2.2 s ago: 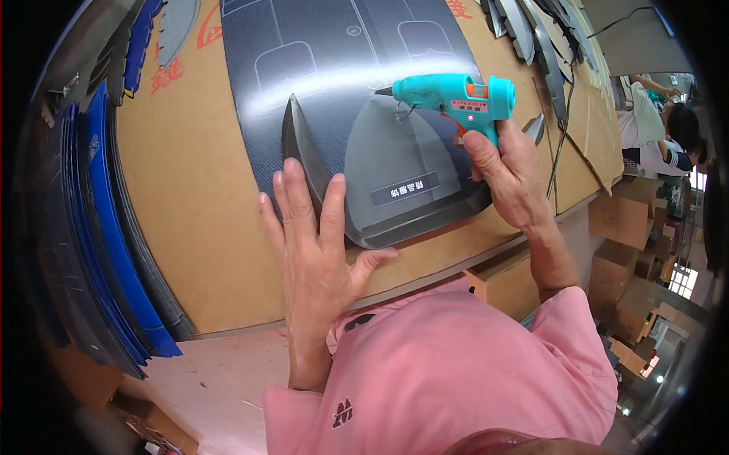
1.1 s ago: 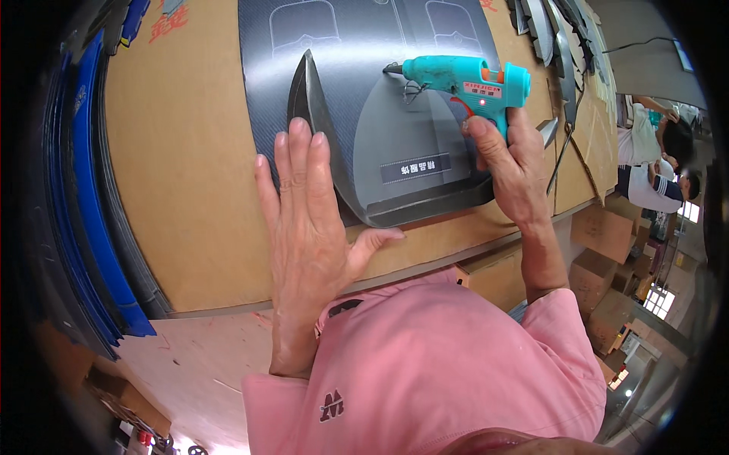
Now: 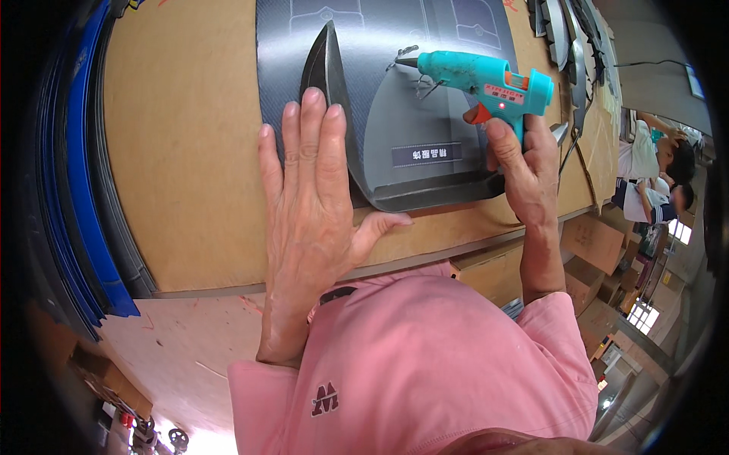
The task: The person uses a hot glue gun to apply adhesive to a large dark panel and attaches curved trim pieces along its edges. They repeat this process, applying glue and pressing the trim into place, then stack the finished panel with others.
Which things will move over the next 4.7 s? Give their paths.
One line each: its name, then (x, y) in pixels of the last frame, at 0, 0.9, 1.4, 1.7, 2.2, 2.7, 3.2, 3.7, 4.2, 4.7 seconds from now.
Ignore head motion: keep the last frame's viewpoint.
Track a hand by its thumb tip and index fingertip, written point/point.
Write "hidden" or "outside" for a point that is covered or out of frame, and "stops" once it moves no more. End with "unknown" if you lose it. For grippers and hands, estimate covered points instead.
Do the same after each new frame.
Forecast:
teal hot glue gun: (490, 84) (486, 88) (473, 101) (467, 119) (473, 106) (464, 126) (473, 152) (454, 159) (454, 172) (452, 138)
right hand: (487, 120)/(490, 87) (485, 125)/(486, 93) (473, 142)/(478, 102) (468, 160)/(473, 114) (476, 146)/(474, 105) (472, 167)/(470, 123) (485, 191)/(477, 138) (467, 195)/(459, 140) (469, 205)/(461, 158) (462, 174)/(464, 137)

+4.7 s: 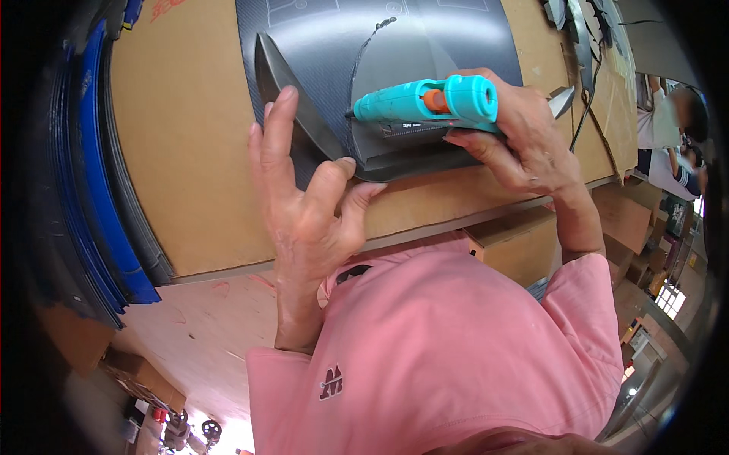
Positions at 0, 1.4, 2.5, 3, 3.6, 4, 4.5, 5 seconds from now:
teal hot glue gun: (439, 102) (444, 18) (533, 61) (505, 64) (502, 66) (505, 62) (548, 45) (494, 13)
dark curved trim strip: (408, 165) (413, 164) (416, 157) (410, 156) (416, 158) (409, 151) (409, 152) (420, 154)
large dark panel with printed jacket pattern: (378, 28) (378, 28) (378, 28) (378, 28) (378, 28) (400, 4) (385, 8) (382, 7)
left hand: (375, 183)/(348, 168) (301, 108)/(278, 52) (314, 90)/(290, 57) (340, 78)/(327, 58) (354, 79)/(350, 53) (361, 62)/(368, 34) (374, 56)/(365, 29) (378, 58)/(376, 31)
right hand: (454, 139)/(451, 100) (463, 63)/(431, 46) (538, 92)/(511, 78) (502, 98)/(502, 75) (501, 102)/(499, 78) (505, 99)/(501, 74) (554, 75)/(532, 55) (508, 44)/(504, 33)

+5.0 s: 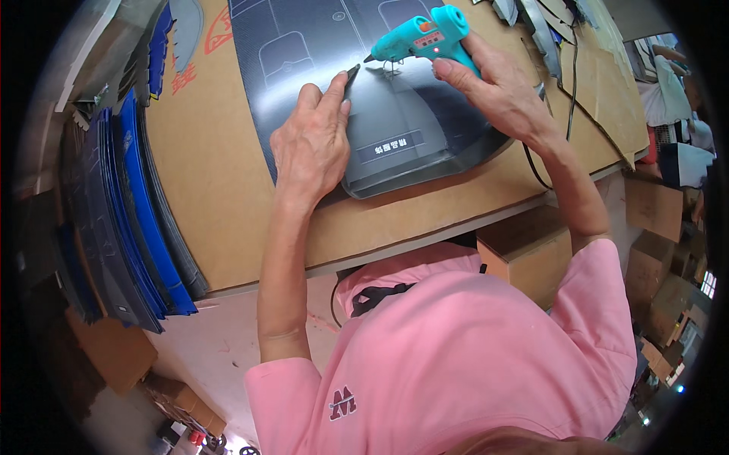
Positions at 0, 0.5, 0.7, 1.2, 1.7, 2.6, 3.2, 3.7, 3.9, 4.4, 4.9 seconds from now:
teal hot glue gun: (424, 38) (418, 33) (442, 35) (415, 32) (455, 44) (475, 59) (486, 67) (475, 65) (486, 69) (505, 89) (516, 108)
right hand: (437, 63)/(445, 51) (432, 57)/(439, 40) (457, 61)/(461, 31) (432, 58)/(451, 45) (473, 72)/(477, 45) (489, 86)/(494, 63) (503, 94)/(499, 63) (490, 86)/(492, 64) (502, 96)/(508, 71) (519, 118)/(513, 82) (535, 142)/(530, 104)

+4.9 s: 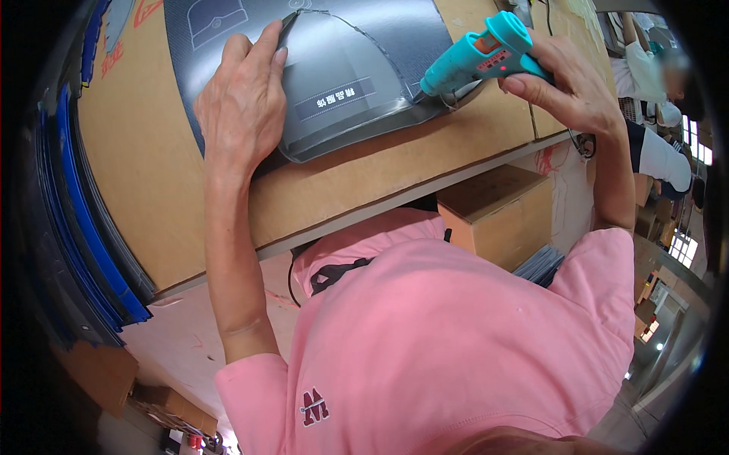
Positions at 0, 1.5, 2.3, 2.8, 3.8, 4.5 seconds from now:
teal hot glue gun: (484, 55) (480, 55) (471, 45) (535, 20) (582, 70) (573, 65)
left hand: (276, 53)/(275, 29) (277, 52)/(273, 29) (276, 51)/(274, 30) (283, 52)/(274, 28) (476, 84)/(473, 64) (476, 82)/(472, 76)
right hand: (508, 91)/(500, 53) (514, 92)/(499, 35) (506, 81)/(488, 25) (548, 65)/(540, 36) (576, 101)/(584, 77) (573, 94)/(583, 76)

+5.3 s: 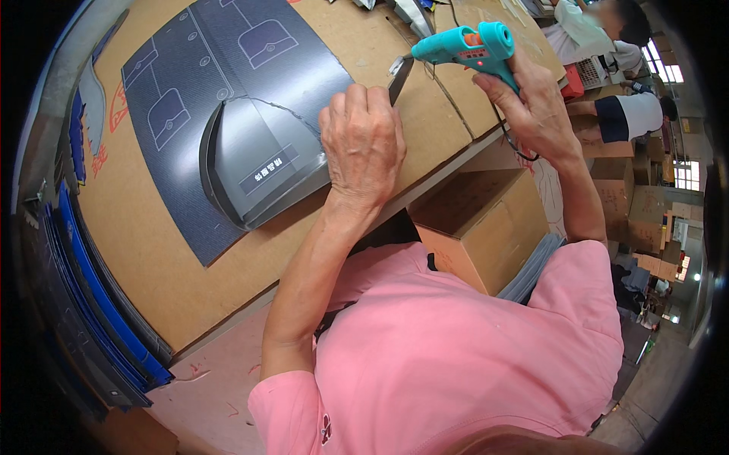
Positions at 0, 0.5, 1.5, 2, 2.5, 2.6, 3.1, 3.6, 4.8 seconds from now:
teal hot glue gun: (469, 48) (494, 26) (528, 41) stops
left hand: (391, 111)/(383, 108) (392, 113)/(382, 108) (225, 205)/(196, 176) (238, 202)/(211, 169) (218, 152)/(206, 127) (220, 151)/(210, 125) (221, 157)/(213, 127) (222, 155)/(215, 123) (218, 144)/(226, 103)
right hand: (480, 76)/(484, 52) (497, 52)/(499, 38) (479, 104)/(479, 114) (336, 114)/(355, 113) (308, 99)/(316, 66) (307, 100)/(309, 70) (297, 106)/(277, 86) (282, 102)/(272, 91) (266, 99)/(252, 87)

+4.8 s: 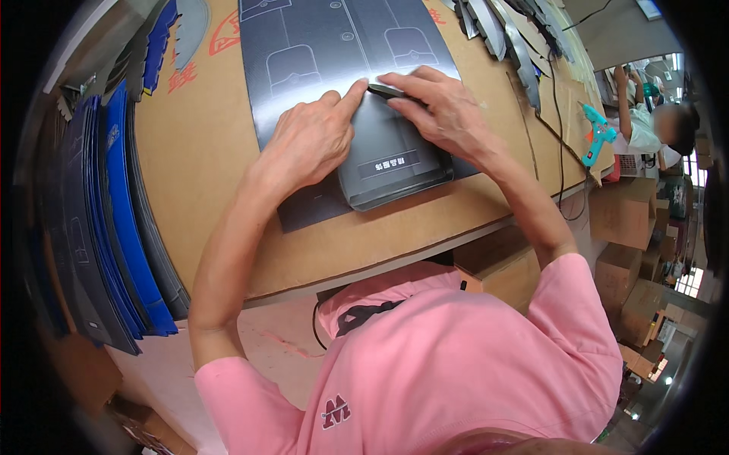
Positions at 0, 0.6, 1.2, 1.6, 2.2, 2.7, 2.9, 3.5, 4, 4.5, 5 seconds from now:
dark curved trim strip: (399, 191) (396, 191) (398, 189) (397, 198) (395, 192) (392, 197) (390, 188) (389, 185) (389, 185) (384, 190) (386, 193)
left hand: (337, 121)/(356, 86) (338, 111)/(360, 79) (339, 109)/(358, 80) (337, 118)/(358, 85) (345, 111)/(350, 83) (343, 113)/(347, 94) (341, 106)/(345, 86) (316, 92)/(317, 70) (304, 99)/(301, 75) (328, 107)/(343, 81) (331, 108)/(347, 81)
right hand: (402, 102)/(391, 84) (437, 143)/(426, 105) (415, 117)/(405, 91) (400, 107)/(383, 94) (394, 104)/(379, 91) (393, 105)/(375, 93) (391, 96)/(370, 90) (414, 75)/(405, 54) (422, 78)/(417, 59) (387, 96)/(369, 88) (377, 92)/(358, 85)

